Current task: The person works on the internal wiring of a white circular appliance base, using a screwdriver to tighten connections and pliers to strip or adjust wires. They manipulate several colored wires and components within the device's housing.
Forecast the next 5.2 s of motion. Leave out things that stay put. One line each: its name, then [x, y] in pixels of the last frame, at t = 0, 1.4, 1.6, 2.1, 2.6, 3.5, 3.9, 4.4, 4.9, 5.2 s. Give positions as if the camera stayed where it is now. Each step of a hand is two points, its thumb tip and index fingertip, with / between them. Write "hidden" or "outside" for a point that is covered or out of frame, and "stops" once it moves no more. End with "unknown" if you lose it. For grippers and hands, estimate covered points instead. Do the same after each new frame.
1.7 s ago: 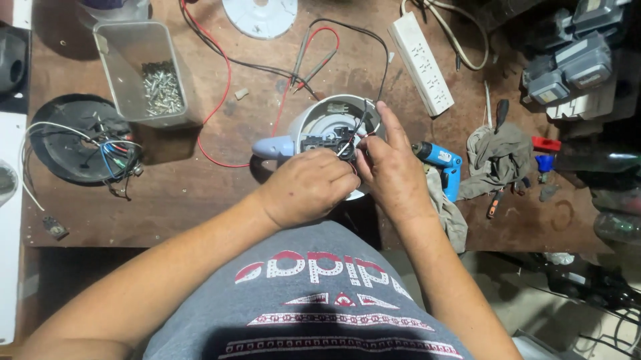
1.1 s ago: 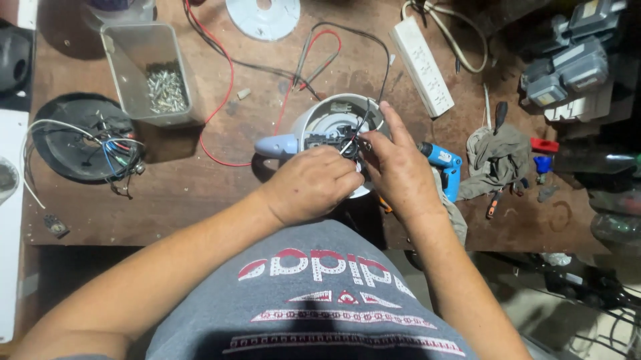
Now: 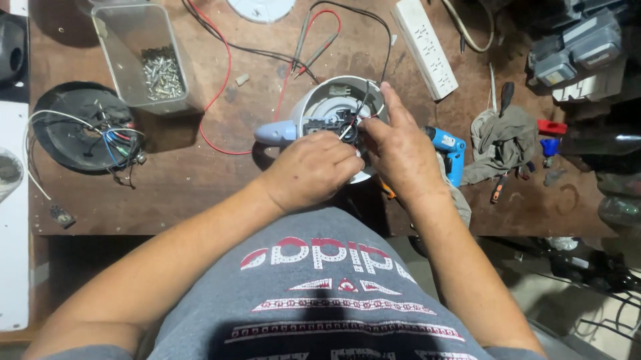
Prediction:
red and black screwdriver: hidden hidden hidden [394, 226] [394, 226] [415, 209] [424, 202] [398, 158] [391, 142] [397, 140]
small light grey rag: [456, 198] [456, 198] [456, 198] [456, 198] [439, 203] stops
left hand: [356, 162]/[350, 165] [357, 167]/[353, 165] [368, 166]/[359, 161] [351, 155]/[358, 145] [356, 144]/[352, 136] [356, 142]/[352, 136] [362, 142]/[352, 141] [356, 146]/[345, 150] [358, 145]/[347, 148] [369, 133]/[363, 126]
right hand: [364, 137]/[362, 126] [364, 141]/[361, 127] [360, 138]/[366, 130] [434, 120]/[428, 103] [421, 184]/[418, 175] [336, 196]/[341, 176] [415, 192]/[407, 164] [405, 142]/[411, 129] [401, 135]/[413, 120] [388, 140]/[410, 113]

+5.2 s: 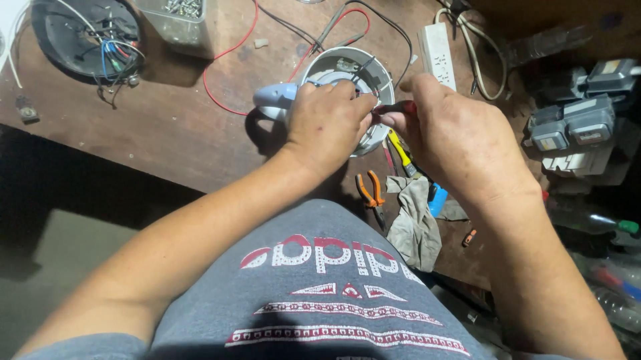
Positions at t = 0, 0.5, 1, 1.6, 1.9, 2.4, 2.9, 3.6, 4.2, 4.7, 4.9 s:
white electric kettle with blue handle and open base: [345, 102] [346, 105] [343, 104] [342, 106] [342, 108] [342, 106] [344, 107] [345, 109] [339, 117] [331, 121] [330, 122]
red and black screwdriver: [399, 107] [399, 115] [399, 113] [394, 111] [388, 111] [399, 105] [427, 100] [426, 124] stops
left hand: [370, 117]/[368, 108] [366, 116]/[362, 111] [368, 112]/[360, 110] [360, 113]/[355, 112] [359, 115]/[352, 116] [362, 111]/[354, 115] [362, 117]/[356, 113] [353, 118]/[352, 112] [340, 138]/[345, 130] [335, 145]/[340, 138] [334, 141]/[339, 133]
right hand: [388, 119]/[417, 99] [416, 120]/[426, 117] [391, 109]/[432, 104] [389, 112]/[418, 105] [390, 120]/[399, 105] [390, 107]/[406, 99] [433, 97]/[442, 87] [415, 148]/[419, 134] [377, 126]/[373, 112] [354, 121]/[357, 117] [353, 126]/[357, 121]

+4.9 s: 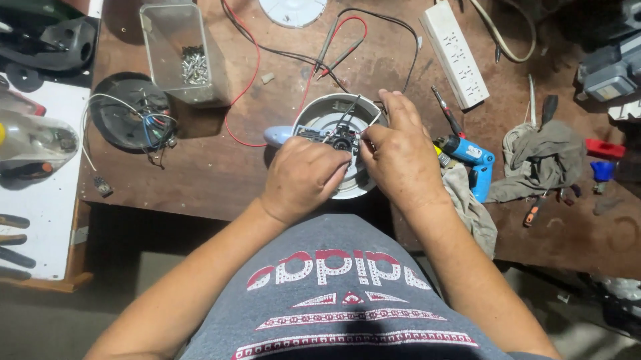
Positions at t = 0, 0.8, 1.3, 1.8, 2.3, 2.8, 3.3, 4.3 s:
white electric kettle with blue handle and open base: [340, 146] [342, 145] [339, 143] [340, 143] [340, 146] [340, 134] stops
left hand: [346, 164]/[349, 155] [348, 159]/[351, 150] [345, 159]/[349, 150] [347, 159]/[350, 149] [346, 157]/[349, 149] [345, 150]/[348, 141] stops
right hand: [363, 143]/[366, 137] [362, 147]/[370, 145] [395, 147]/[394, 136] [369, 141]/[379, 140] [368, 146]/[375, 146] [377, 148]/[377, 131] [366, 164]/[365, 156] [424, 158]/[428, 139]

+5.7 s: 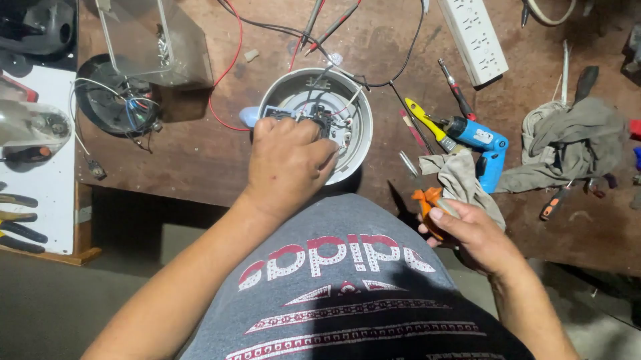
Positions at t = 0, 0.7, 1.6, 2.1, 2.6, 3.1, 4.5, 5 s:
orange-handled pliers: [427, 200] [390, 185] [376, 165] [380, 154] [383, 148] [386, 142] [373, 146] [367, 138]
left hand: [329, 147]/[327, 155] [330, 148]/[321, 162] [314, 146]/[320, 141] [309, 147]/[319, 141] [308, 143]/[320, 141] [312, 143]/[322, 142] [314, 142]/[321, 146] [315, 145]/[322, 150]
right hand: [430, 213]/[422, 221] [399, 204]/[395, 221] [371, 171]/[399, 201] [375, 167]/[406, 202] [385, 161]/[415, 179] [387, 148]/[423, 171] [386, 164]/[420, 180] [378, 147]/[405, 163]

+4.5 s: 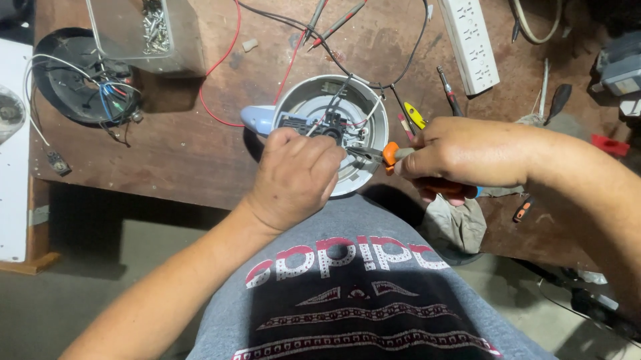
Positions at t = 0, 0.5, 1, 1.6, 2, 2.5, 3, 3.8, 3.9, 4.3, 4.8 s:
white electric kettle with blue handle and open base: [330, 135] [332, 139] [331, 135] [333, 126] [333, 127] [333, 133] [322, 132] stops
orange-handled pliers: [392, 157] [388, 149] [387, 165] [396, 160] [394, 153] [393, 153] [385, 144] [375, 145] [372, 144] [369, 146] [366, 152]
left hand: [331, 150]/[339, 155] [334, 154]/[341, 160] [334, 156]/[339, 156] [330, 149]/[341, 145] [329, 147]/[339, 146] [325, 152]/[340, 152] [320, 151]/[333, 151] [319, 98]/[316, 64] [315, 97]/[319, 61] [312, 102]/[316, 64] [312, 105]/[318, 66]
right hand: [406, 177]/[442, 195] [400, 159]/[428, 178] [406, 188]/[426, 213] [417, 177]/[403, 197] [410, 167]/[402, 186] [400, 159]/[412, 185] [395, 149]/[403, 175] [390, 151]/[411, 176] [387, 152]/[394, 177] [384, 162]/[403, 181] [382, 174]/[375, 189]

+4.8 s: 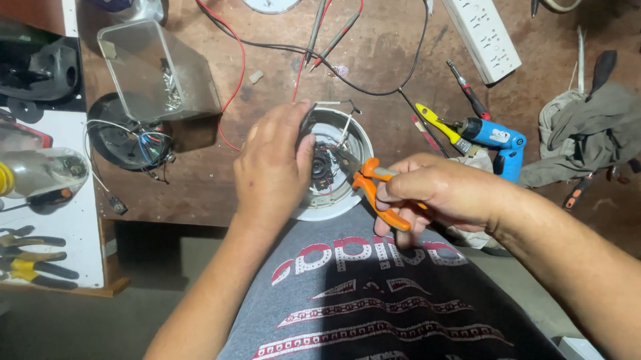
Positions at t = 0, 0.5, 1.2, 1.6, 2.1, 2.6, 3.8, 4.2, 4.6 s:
orange-handled pliers: [367, 175] [414, 180] [398, 192] hidden hidden hidden hidden hidden hidden
left hand: [310, 138]/[307, 104] [307, 140]/[302, 104] [292, 140]/[293, 121] [292, 147]/[270, 107] [290, 140]/[291, 140] [298, 138]/[297, 135] [289, 127]/[289, 122] [289, 128]/[287, 124] [292, 131]/[288, 129]
right hand: [381, 198]/[378, 212] [414, 202]/[418, 208] [394, 151]/[395, 138] [329, 127]/[321, 120] [323, 131]/[322, 115] [324, 127]/[325, 117] [329, 109]/[331, 106] [327, 111]/[329, 109] [326, 115]/[332, 112]

